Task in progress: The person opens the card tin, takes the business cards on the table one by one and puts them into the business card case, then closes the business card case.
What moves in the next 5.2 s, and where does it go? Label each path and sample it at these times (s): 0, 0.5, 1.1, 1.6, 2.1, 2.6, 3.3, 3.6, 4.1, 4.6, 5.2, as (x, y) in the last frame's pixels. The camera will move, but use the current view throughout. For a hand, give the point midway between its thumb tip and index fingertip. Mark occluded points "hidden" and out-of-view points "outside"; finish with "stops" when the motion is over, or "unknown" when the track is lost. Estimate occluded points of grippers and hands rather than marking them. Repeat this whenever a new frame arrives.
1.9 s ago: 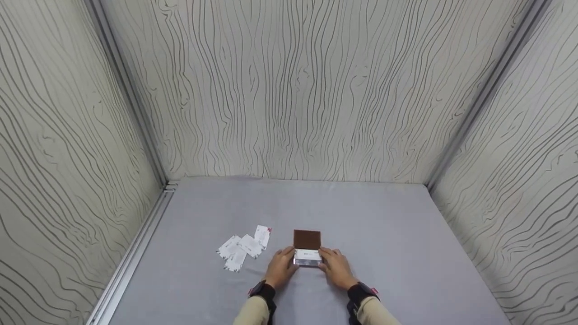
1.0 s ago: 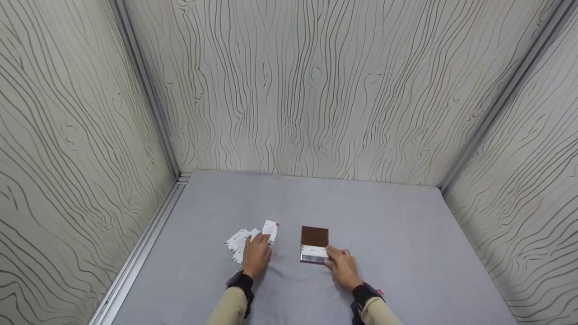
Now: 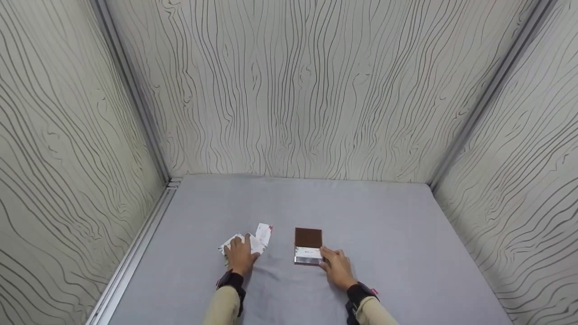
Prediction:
white business card: (255, 244) (257, 243) (262, 237) (266, 235) (275, 235) (296, 237) (309, 243) (310, 245) (311, 249) stops
left hand: (260, 252) (264, 249) (264, 241) (268, 239) (278, 243) (296, 244) (308, 248) (310, 249) (311, 251) (312, 252) (306, 256)

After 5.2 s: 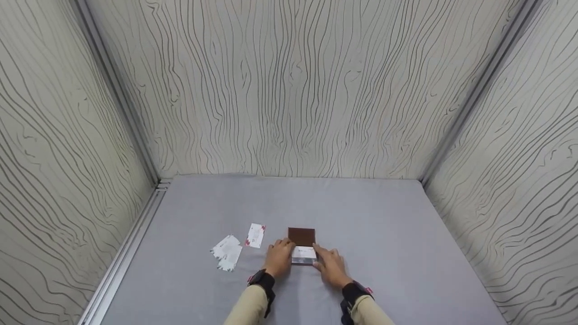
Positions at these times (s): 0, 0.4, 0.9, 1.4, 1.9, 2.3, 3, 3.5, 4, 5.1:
white business card: (225, 246) (225, 246) (225, 246) (225, 246) (226, 245) (226, 246) (225, 244) (229, 246) (233, 246) (258, 237)
left hand: (300, 256) (299, 255) (287, 252) (240, 247) (230, 254) (228, 255) (229, 256) (229, 251) (231, 249) (255, 242)

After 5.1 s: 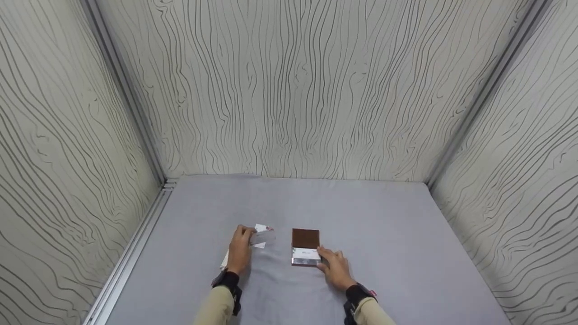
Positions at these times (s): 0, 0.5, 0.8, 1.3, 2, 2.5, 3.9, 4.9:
white business card: (262, 237) (289, 239) (297, 240) (304, 246) (306, 249) (308, 251) stops
left hand: (259, 242) (282, 245) (290, 247) (299, 252) (304, 251) (307, 251) (306, 257) (256, 250)

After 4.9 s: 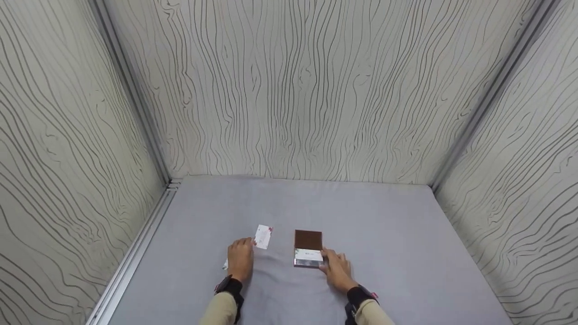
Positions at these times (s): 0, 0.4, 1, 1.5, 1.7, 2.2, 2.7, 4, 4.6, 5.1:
white business card: (226, 264) (226, 264) (238, 254) (240, 252) (242, 252) (248, 242) (263, 243) (307, 246) (310, 251) (311, 253)
left hand: (258, 251) (243, 258) (243, 265) (244, 260) (245, 254) (248, 249) (263, 244) (307, 248) (311, 253) (312, 254)

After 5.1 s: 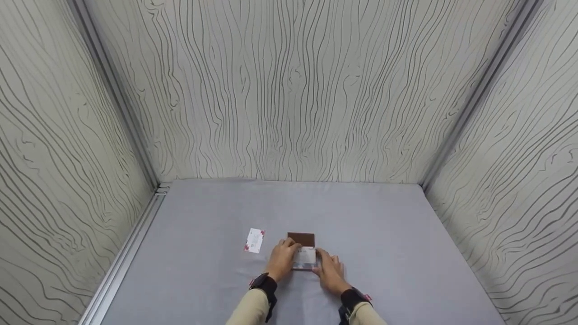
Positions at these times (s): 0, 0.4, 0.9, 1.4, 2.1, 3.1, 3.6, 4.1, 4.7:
white business card with red corners: (255, 240) (255, 240) (255, 240) (255, 240) (255, 240) (256, 238) (258, 236) (263, 237) (280, 240)
left hand: (305, 256) (303, 260) (303, 263) (296, 261) (264, 253) (257, 255) (257, 249) (261, 248) (276, 246)

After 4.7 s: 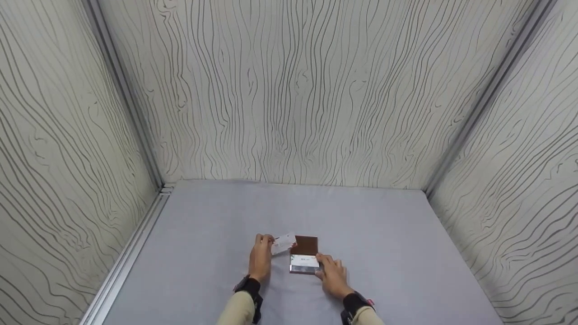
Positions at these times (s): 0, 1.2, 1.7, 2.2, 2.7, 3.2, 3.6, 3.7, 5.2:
white business card with red corners: (284, 243) (303, 252) (305, 256) (307, 258) stops
left hand: (280, 249) (298, 256) (302, 257) (303, 259) (303, 264) (302, 258) stops

